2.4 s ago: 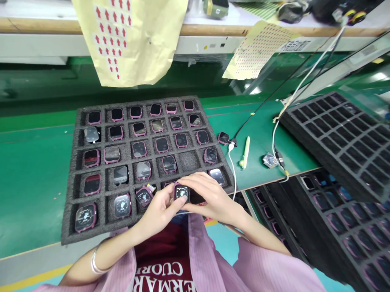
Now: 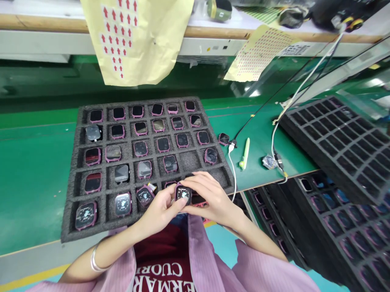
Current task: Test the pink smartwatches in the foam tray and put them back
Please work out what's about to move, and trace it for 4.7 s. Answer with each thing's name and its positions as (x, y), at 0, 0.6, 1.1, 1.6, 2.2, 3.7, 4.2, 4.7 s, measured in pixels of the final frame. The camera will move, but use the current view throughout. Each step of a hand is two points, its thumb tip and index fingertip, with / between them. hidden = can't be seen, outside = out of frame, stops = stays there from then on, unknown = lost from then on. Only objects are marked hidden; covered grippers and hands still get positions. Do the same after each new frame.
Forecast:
pink smartwatch: (183, 195) (184, 195) (191, 197) (217, 179) stops
pink smartwatch: (224, 140) (224, 140) (224, 140) (224, 140) (208, 125) (149, 142) (154, 147) (158, 149)
yellow sheet of red arrow stickers: (135, 41) (135, 41) (135, 41) (135, 41) (135, 41) (139, 15) (132, 12) (132, 12)
left hand: (189, 196)/(189, 194) (189, 197)/(190, 195) (194, 210)/(190, 193) (191, 206)/(188, 181) (147, 117)/(141, 113) (139, 83)/(146, 94) (150, 155)/(147, 126) (168, 157)/(159, 148)
right hand: (181, 209)/(179, 185) (181, 209)/(181, 185) (192, 208)/(193, 185) (229, 170)/(225, 156) (205, 132)/(206, 117) (142, 81)/(138, 82) (156, 143)/(157, 145) (200, 125)/(192, 126)

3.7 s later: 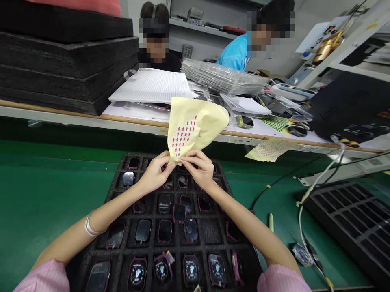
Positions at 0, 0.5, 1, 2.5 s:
light green pen: (271, 222) (271, 222) (271, 222) (208, 210)
left hand: (180, 161)/(182, 167) (170, 219)/(172, 185) (187, 225)/(178, 211) (175, 222)/(178, 209)
right hand: (182, 159)/(179, 158) (179, 207)/(178, 208) (221, 200)/(213, 197) (192, 202)/(181, 202)

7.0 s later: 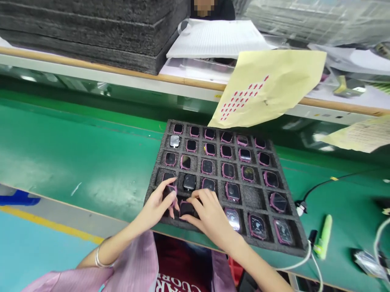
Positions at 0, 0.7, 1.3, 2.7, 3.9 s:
pink smartwatch: (170, 195) (173, 206) (166, 209) (170, 214) (167, 211)
pink smartwatch: (187, 208) (204, 207) (199, 209) (201, 220) (201, 220)
left hand: (176, 192)/(176, 178) (180, 209)/(180, 185) (177, 212)/(178, 192) (179, 218)/(183, 201) (179, 218)/(179, 198)
right hand: (182, 215)/(186, 204) (205, 202)/(202, 195) (206, 215)/(199, 197) (207, 227)/(200, 205) (207, 228)/(201, 206)

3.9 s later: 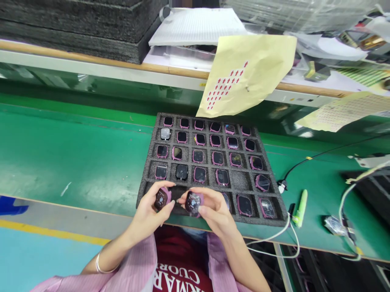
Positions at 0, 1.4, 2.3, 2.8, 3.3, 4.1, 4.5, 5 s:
pink smartwatch: (161, 199) (161, 197) (162, 203) (161, 208) (161, 204) (161, 204) (164, 198) (167, 199)
pink smartwatch: (194, 202) (187, 200) (188, 204) (191, 209) (190, 207) (190, 207) (190, 198) (191, 199)
left hand: (173, 203)/(172, 185) (172, 201)/(171, 185) (171, 207)/(175, 190) (170, 211)/(174, 194) (169, 207)/(173, 191) (171, 208)/(172, 187) (162, 200)/(169, 181) (168, 199)/(174, 182)
right hand: (199, 208)/(193, 189) (195, 198)/(188, 181) (192, 210)/(190, 194) (195, 217)/(192, 197) (194, 214)/(191, 196) (194, 211)/(189, 192) (197, 195)/(188, 181) (194, 198)/(191, 181)

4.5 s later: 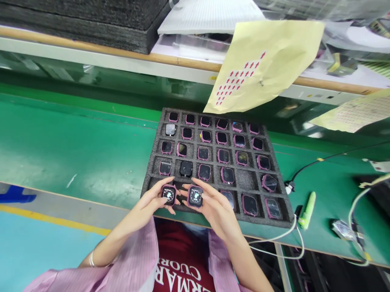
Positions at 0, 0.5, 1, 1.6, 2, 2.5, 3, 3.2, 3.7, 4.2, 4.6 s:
pink smartwatch: (169, 195) (172, 196) (171, 196) (165, 196) (160, 194) (151, 188) stops
pink smartwatch: (196, 195) (197, 196) (196, 198) (177, 193) stops
pink smartwatch with tag: hidden hidden hidden hidden (200, 196) (200, 196) (201, 198) (209, 204) (215, 210) (223, 217) (211, 206)
pink smartwatch: (227, 199) (227, 199) (227, 199) (227, 199) (226, 200) (221, 202) (219, 205) (236, 212) (268, 230) (256, 230) (243, 216)
left hand: (167, 197)/(174, 178) (173, 195)/(179, 179) (175, 196)/(179, 179) (168, 198)/(172, 178) (163, 194)/(166, 176) (155, 194)/(157, 175) (198, 201)/(198, 187) (203, 206)/(207, 195) unknown
right hand: (203, 193)/(194, 179) (200, 196)/(196, 179) (202, 198)/(196, 180) (176, 203)/(173, 181) (220, 191)/(219, 183) (215, 201)/(215, 193) (216, 206)/(220, 193) (228, 211)/(227, 207) (284, 247)/(250, 202) (255, 239)/(238, 204) (251, 218)/(235, 193)

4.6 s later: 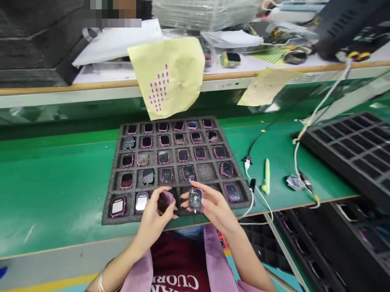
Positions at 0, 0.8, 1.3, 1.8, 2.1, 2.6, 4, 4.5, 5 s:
pink smartwatch with tag: (166, 201) (163, 203) (160, 205) (159, 204) (158, 205) (157, 202) (158, 199) stops
pink smartwatch: (209, 190) (209, 190) (209, 190) (209, 190) (209, 190) (209, 190) (209, 190) (209, 195) (218, 196)
right hand: (201, 199)/(190, 182) (192, 202)/(186, 184) (192, 204)/(186, 187) (191, 205)/(186, 187) (193, 204)/(187, 186) (194, 205)/(187, 184) (187, 210)/(190, 177) (206, 193)/(205, 182) (215, 191)/(208, 183)

